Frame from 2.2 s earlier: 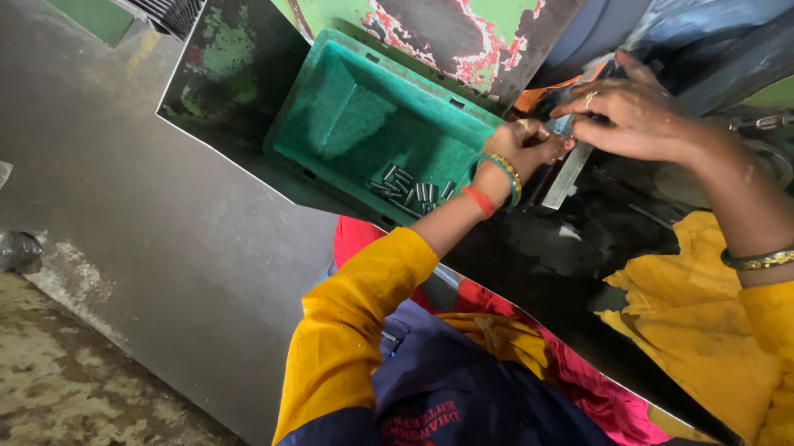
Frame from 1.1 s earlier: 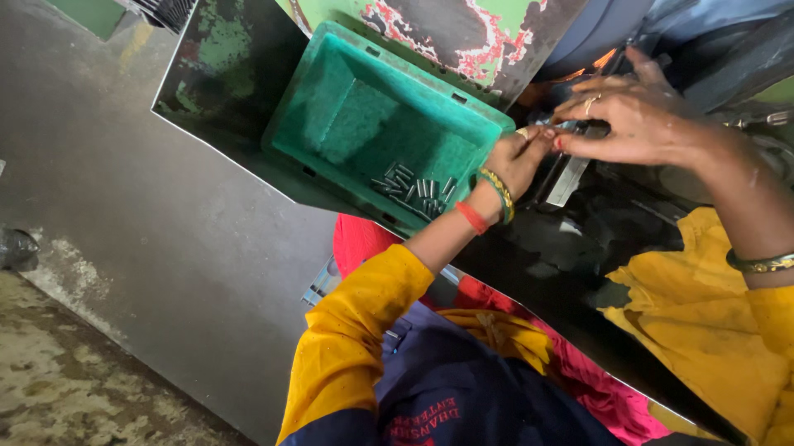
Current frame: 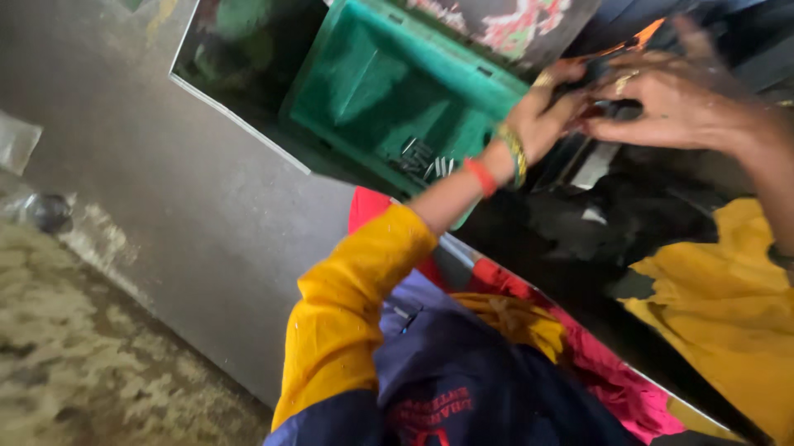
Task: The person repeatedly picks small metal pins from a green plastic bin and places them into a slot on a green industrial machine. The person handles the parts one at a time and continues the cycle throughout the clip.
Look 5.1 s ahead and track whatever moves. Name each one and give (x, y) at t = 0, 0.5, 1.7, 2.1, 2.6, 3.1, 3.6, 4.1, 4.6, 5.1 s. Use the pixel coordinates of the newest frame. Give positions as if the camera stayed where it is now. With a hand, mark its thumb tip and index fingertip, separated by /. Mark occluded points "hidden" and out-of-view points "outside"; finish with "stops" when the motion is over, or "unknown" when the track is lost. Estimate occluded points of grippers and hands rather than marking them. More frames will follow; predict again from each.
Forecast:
handful of small metal pins: hidden hidden hidden (477, 96) (557, 107) (548, 110) (577, 128) (569, 120) (571, 112) (574, 102)
left hand: (582, 91)/(586, 66) (452, 164)/(444, 153) (453, 178)/(456, 163) (478, 83)/(486, 90) (596, 125)/(582, 113) (556, 128)/(564, 92) (577, 134)/(583, 118) (576, 133)/(590, 90) (564, 145)/(593, 118) (574, 108)/(579, 84)
right hand: (601, 128)/(602, 95) (601, 124)/(601, 101) (595, 119)/(597, 108) (601, 113)/(601, 101) (608, 103)/(598, 92) (600, 122)/(603, 98) (608, 109)/(603, 95) (601, 126)/(601, 96) (607, 111)/(605, 93) (596, 121)/(597, 91)

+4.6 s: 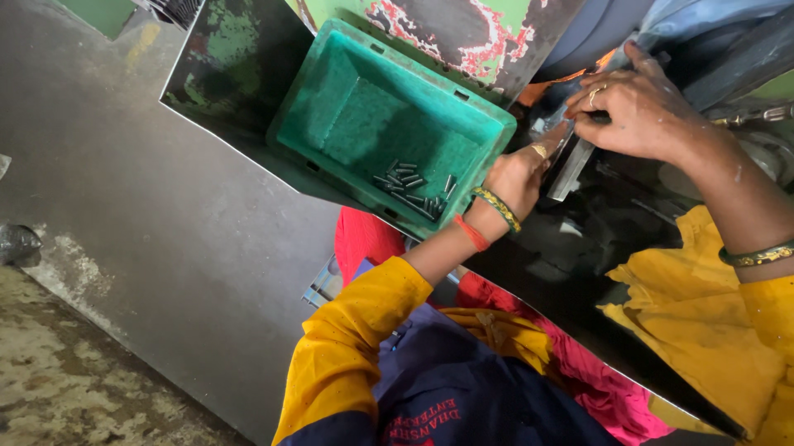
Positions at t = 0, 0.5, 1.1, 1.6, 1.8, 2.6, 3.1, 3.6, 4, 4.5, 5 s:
handful of small metal pins: hidden hidden hidden hidden hidden (530, 145) (554, 134) (541, 140) (552, 139) (554, 157) (553, 152)
left hand: (540, 161)/(564, 136) (547, 126)/(550, 105) (413, 182)/(419, 163) (422, 175)/(427, 156) (419, 182)/(426, 153) (533, 155)/(539, 143) (552, 144)/(565, 124) (541, 147)/(547, 135) (552, 137)/(569, 121) (541, 156)/(546, 143) (548, 143)/(565, 127)
right hand: (577, 129)/(574, 113) (567, 139)/(566, 111) (582, 140)/(576, 118) (578, 134)/(578, 126) (575, 134)/(575, 124) (576, 126)/(572, 117) (567, 143)/(568, 110) (578, 128)/(574, 115) (566, 147)/(566, 114) (578, 127)/(575, 114) (565, 150)/(566, 115)

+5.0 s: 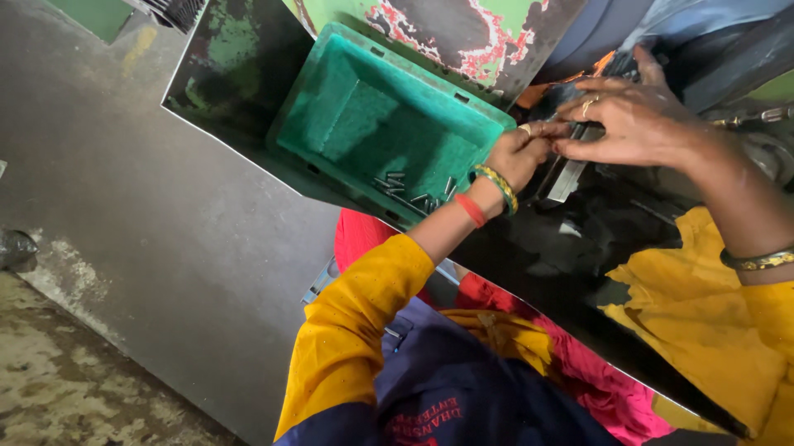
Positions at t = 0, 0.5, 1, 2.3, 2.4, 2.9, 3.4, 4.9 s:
left hand: (548, 145)/(565, 129) (545, 161)/(551, 133) (558, 113)/(546, 92) (418, 193)/(404, 176) (422, 193)/(408, 177) (434, 191)/(417, 177) (444, 190)/(425, 182) (455, 179)/(433, 180)
right hand: (565, 152)/(566, 118) (578, 131)/(573, 116) (570, 153)/(564, 115) (568, 137)/(567, 123) (568, 137)/(566, 122) (566, 130)/(566, 118) (570, 128)/(569, 115) (575, 125)/(570, 110)

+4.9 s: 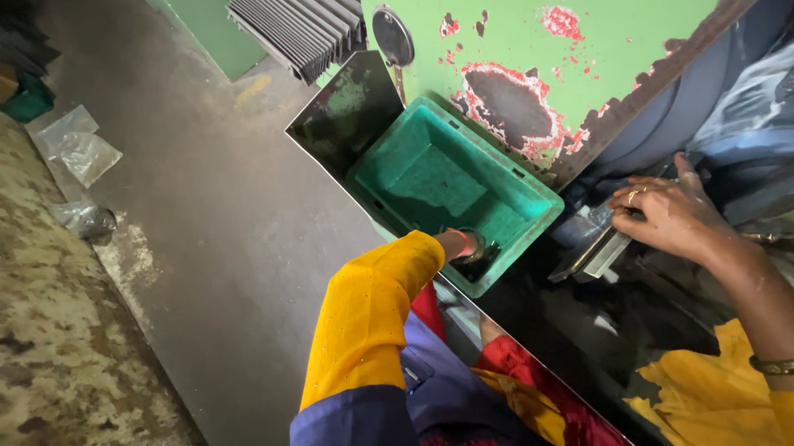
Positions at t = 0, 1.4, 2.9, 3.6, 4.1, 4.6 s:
handful of small metal pins: hidden hidden (552, 219) (591, 230) (506, 238) hidden
left hand: (494, 249)/(474, 246) (493, 251)/(471, 255) (552, 214)/(561, 211) (588, 212)/(606, 216) (501, 225)/(517, 220) (588, 251)/(590, 244)
right hand: (618, 222)/(615, 207) (606, 223)/(609, 217) (623, 226)/(622, 210) (610, 240)/(612, 215) (608, 226)/(607, 220) (617, 218)/(607, 209)

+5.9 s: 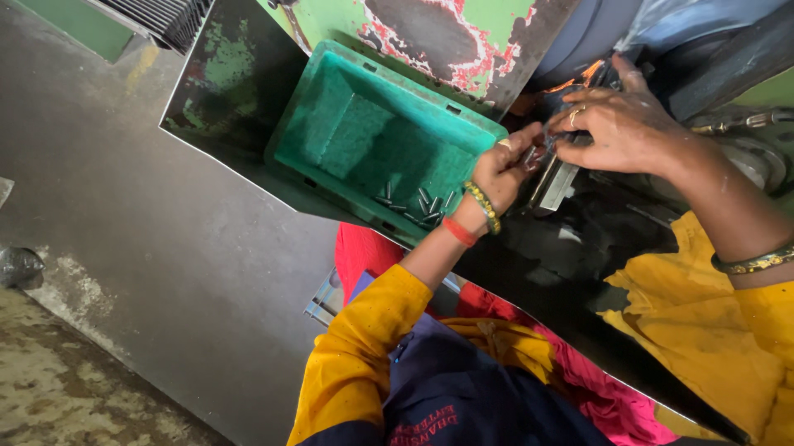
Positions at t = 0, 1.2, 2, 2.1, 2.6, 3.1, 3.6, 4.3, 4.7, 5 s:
left hand: (531, 166)/(539, 127) (431, 182)/(419, 176) (435, 190)/(421, 196) (435, 189)/(421, 196) (437, 184)/(424, 197) (440, 208)/(436, 198) (445, 179)/(430, 189) (456, 186)/(444, 194) (462, 182)/(454, 184) (444, 141)/(451, 136)
right hand: (560, 152)/(558, 131) (548, 150)/(549, 141) (546, 146)/(551, 145) (547, 146)/(554, 146) (548, 150)/(558, 148) (553, 143)/(554, 139) (553, 142)/(555, 139) (557, 143)/(556, 138) (560, 137)/(559, 129) (570, 136)/(566, 122)

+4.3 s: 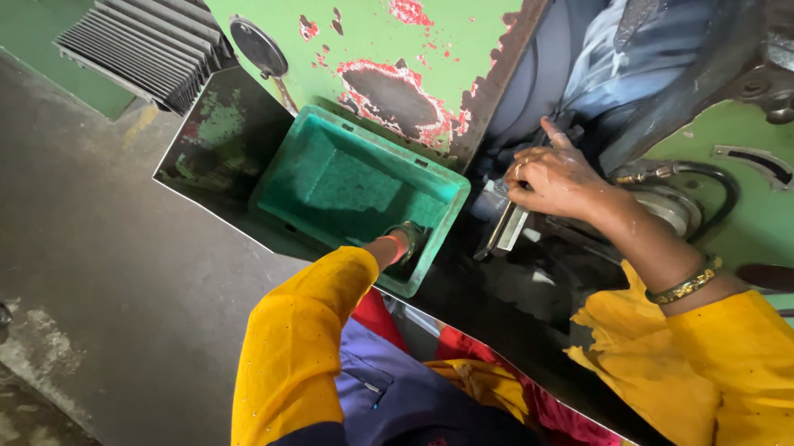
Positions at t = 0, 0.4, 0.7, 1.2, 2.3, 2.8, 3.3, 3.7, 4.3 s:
handful of small metal pins: hidden hidden (417, 200) (459, 202) (490, 202) (479, 215) (535, 305) (536, 308) (538, 312)
left hand: (431, 233)/(421, 240) (437, 229)/(430, 231) (414, 191)/(421, 187) (465, 204)/(470, 194) (501, 204)/(509, 196) (494, 214)/(500, 207) (546, 316)/(537, 307) (538, 322)/(541, 305) (546, 317)/(539, 310)
right hand: (514, 192)/(514, 188) (518, 188)/(517, 180) (527, 187)/(524, 175) (528, 183)/(526, 174) (520, 175)/(515, 167) (520, 174)/(513, 161) (558, 290)/(547, 271) (546, 297)/(543, 284) (331, 357)/(334, 350)

